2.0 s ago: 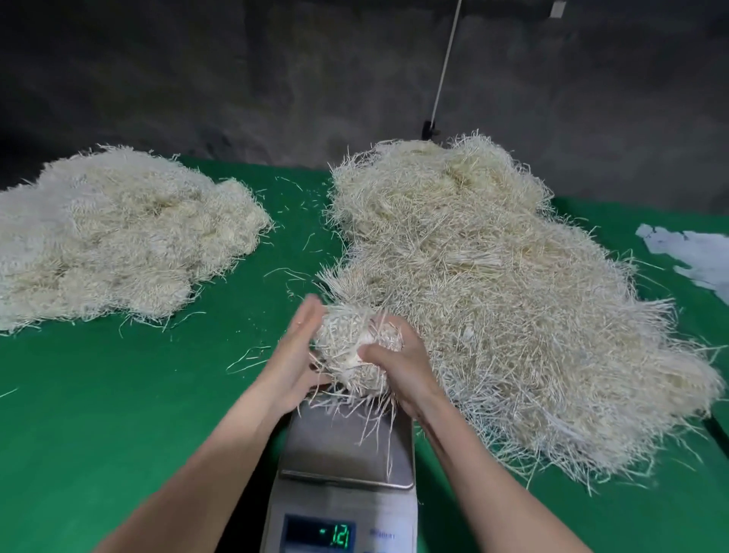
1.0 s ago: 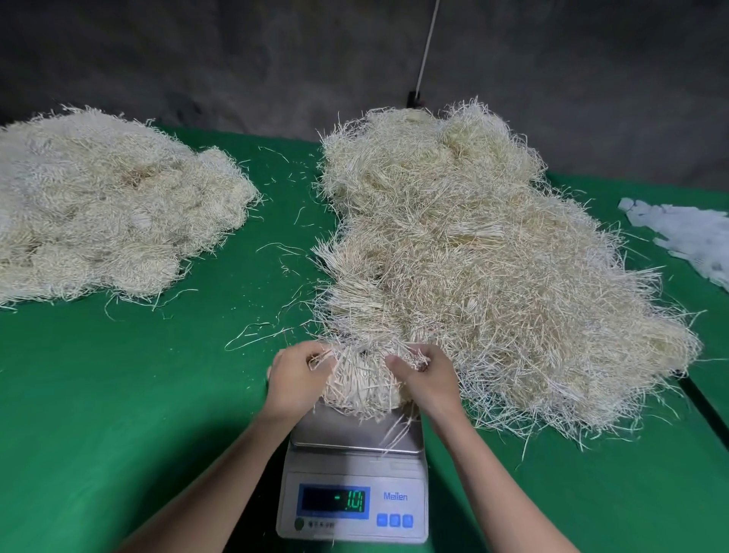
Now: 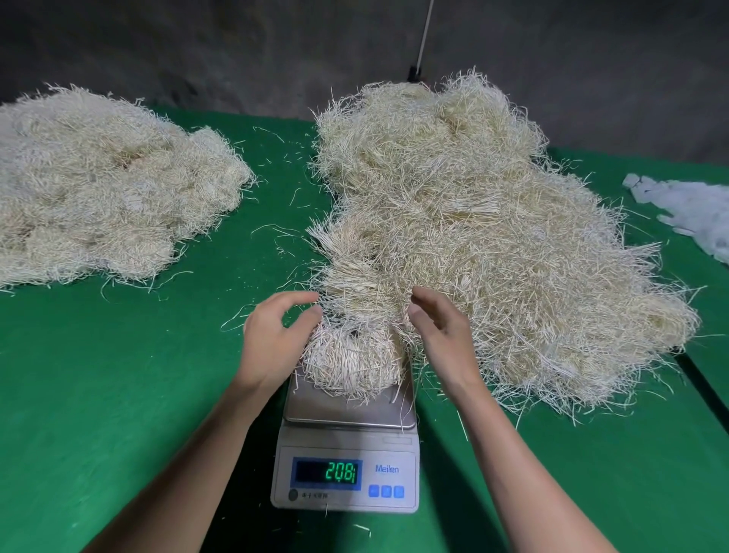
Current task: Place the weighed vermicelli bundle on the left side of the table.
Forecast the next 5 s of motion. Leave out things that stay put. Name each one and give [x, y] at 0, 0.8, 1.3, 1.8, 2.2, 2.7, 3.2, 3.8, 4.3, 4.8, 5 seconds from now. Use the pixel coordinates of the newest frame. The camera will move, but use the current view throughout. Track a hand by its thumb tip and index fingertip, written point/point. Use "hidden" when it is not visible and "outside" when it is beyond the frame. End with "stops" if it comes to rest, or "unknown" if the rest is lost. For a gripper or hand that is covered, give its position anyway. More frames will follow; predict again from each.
pale vermicelli bundle: [352, 360] [352, 360] [355, 360] [368, 285] [372, 267] [396, 257] [385, 260] [379, 275] [405, 263] [405, 270] [410, 278]
left hand: [315, 306]/[321, 291] [323, 306]/[328, 296] [326, 324]/[329, 332] [359, 241]/[376, 263] [367, 246]/[370, 250] [380, 200]/[372, 227] [368, 215]/[383, 239] [348, 224]/[347, 238] [361, 204]/[369, 220] [383, 225]/[404, 249] [388, 233]/[400, 256]
right hand: [408, 305]/[409, 285] [404, 308]/[402, 291] [363, 333]/[384, 308] [371, 237]/[383, 230] [360, 219]/[374, 180] [429, 213]/[408, 218] [401, 246]/[391, 279] [416, 262]/[404, 257] [436, 205]/[418, 210] [422, 221]/[406, 248] [420, 235]/[405, 251]

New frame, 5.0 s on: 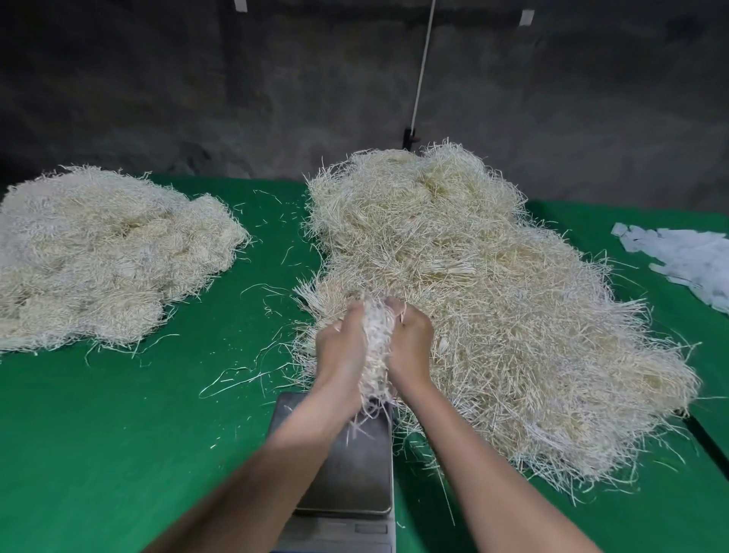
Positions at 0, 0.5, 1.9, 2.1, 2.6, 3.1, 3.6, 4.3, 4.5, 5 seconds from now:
pale vermicelli bundle: [375, 348] [360, 367] [360, 390] [374, 385] [368, 377] [334, 350] [198, 350] [149, 280] [140, 268] [123, 245]
left hand: [354, 302]/[366, 325] [372, 278]/[357, 288] [365, 334]/[358, 332] [355, 317]/[375, 344] [350, 317]/[353, 354] [308, 329]/[314, 312] [165, 326]/[186, 339] unknown
right hand: [387, 303]/[371, 320] [364, 292]/[358, 285] [370, 307]/[364, 280] [382, 315]/[381, 314] [384, 329]/[365, 335] [337, 335]/[363, 321] [189, 354]/[222, 322] unknown

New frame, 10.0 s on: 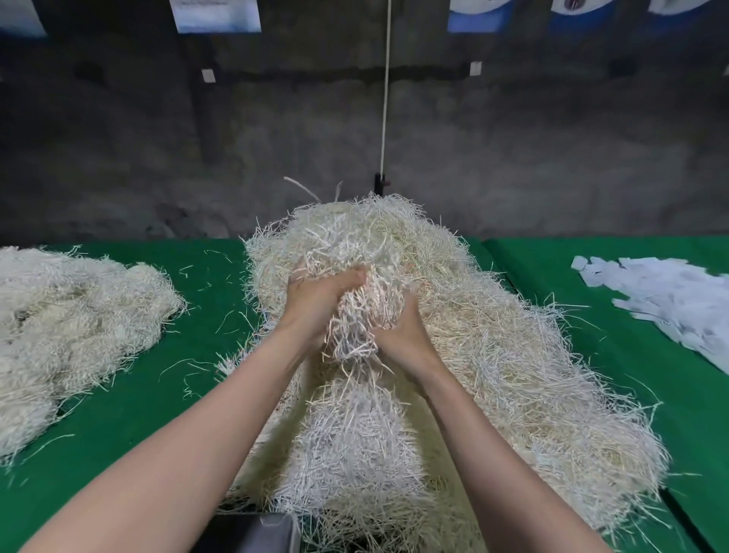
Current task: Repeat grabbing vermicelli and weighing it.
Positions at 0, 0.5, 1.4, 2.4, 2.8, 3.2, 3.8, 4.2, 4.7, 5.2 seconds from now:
pale vermicelli bundle: [353, 285] [303, 268] [350, 341] [291, 269] [313, 326] [309, 305] [245, 320] [243, 442] [173, 480] outside
left hand: [369, 271]/[344, 274] [294, 281]/[264, 246] [315, 346]/[329, 319] [286, 286]/[261, 286] [325, 308]/[340, 326] [308, 296]/[293, 296] [268, 338]/[275, 345] [248, 432]/[240, 360] [179, 424]/[208, 426] [148, 463]/[186, 461]
right hand: [363, 336]/[380, 289] [431, 401]/[428, 379] [381, 337]/[374, 314] [336, 322]/[376, 272] [343, 391]/[341, 388] [347, 416]/[342, 385] [273, 310]/[323, 225] [269, 363]/[288, 386] [161, 484]/[143, 496] [62, 513]/[110, 457]

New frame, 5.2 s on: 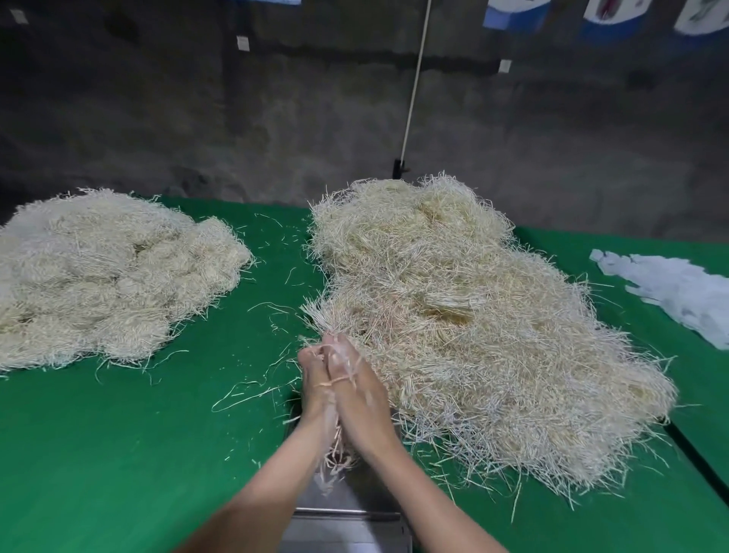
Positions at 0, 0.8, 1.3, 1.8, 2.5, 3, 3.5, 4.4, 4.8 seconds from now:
pale vermicelli bundle: [337, 405] [353, 445] [343, 444] [343, 443] [343, 443] [343, 443] [339, 434] [354, 380] [394, 348]
left hand: [328, 348]/[354, 349] [349, 420]/[326, 385] [304, 415]/[314, 404] [297, 384]/[308, 385] [300, 377]/[311, 376] [300, 381]/[310, 375] [329, 379]/[337, 382] [347, 324]/[358, 337] [409, 334]/[367, 330]
right hand: [323, 354]/[320, 334] [363, 433]/[374, 405] [366, 426]/[377, 398] [385, 387]/[391, 352] [396, 381]/[389, 356] [393, 386]/[389, 359] [344, 454]/[341, 392] [342, 336]/[340, 311] [427, 302]/[404, 315]

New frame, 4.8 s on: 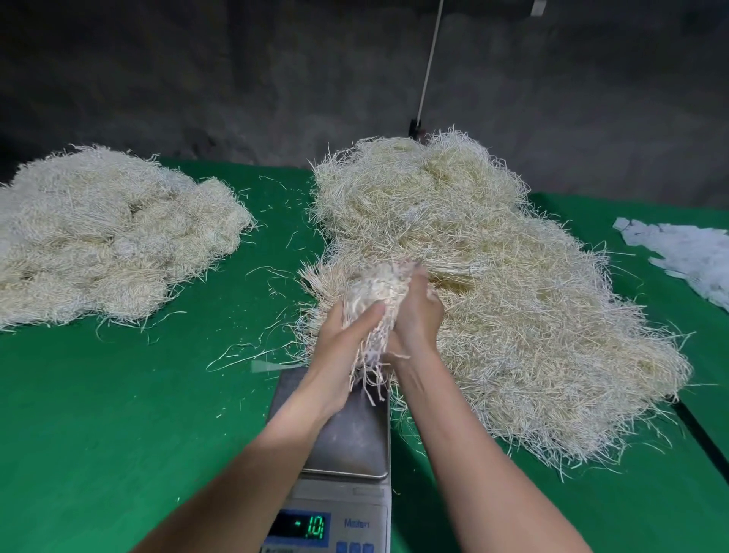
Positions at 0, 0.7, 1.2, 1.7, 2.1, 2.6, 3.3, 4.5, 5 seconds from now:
pale vermicelli bundle: [376, 314] [381, 332] [369, 314] [375, 307] [362, 304] [367, 329] [361, 312] [376, 339] [365, 343]
left hand: [389, 298]/[354, 295] [367, 300]/[379, 316] [372, 249]/[357, 260] [358, 263]/[375, 285] [343, 256]/[366, 285] [345, 269]/[351, 290] [344, 277]/[359, 288] [362, 284]/[372, 306] [356, 270]/[357, 288]
right hand: [417, 266]/[393, 280] [394, 288]/[383, 289] [374, 270]/[372, 261] [383, 284]/[380, 294] [372, 284]/[354, 317] [390, 293]/[390, 283] [374, 293]/[367, 312] [393, 292]/[384, 320] [395, 283]/[401, 266]

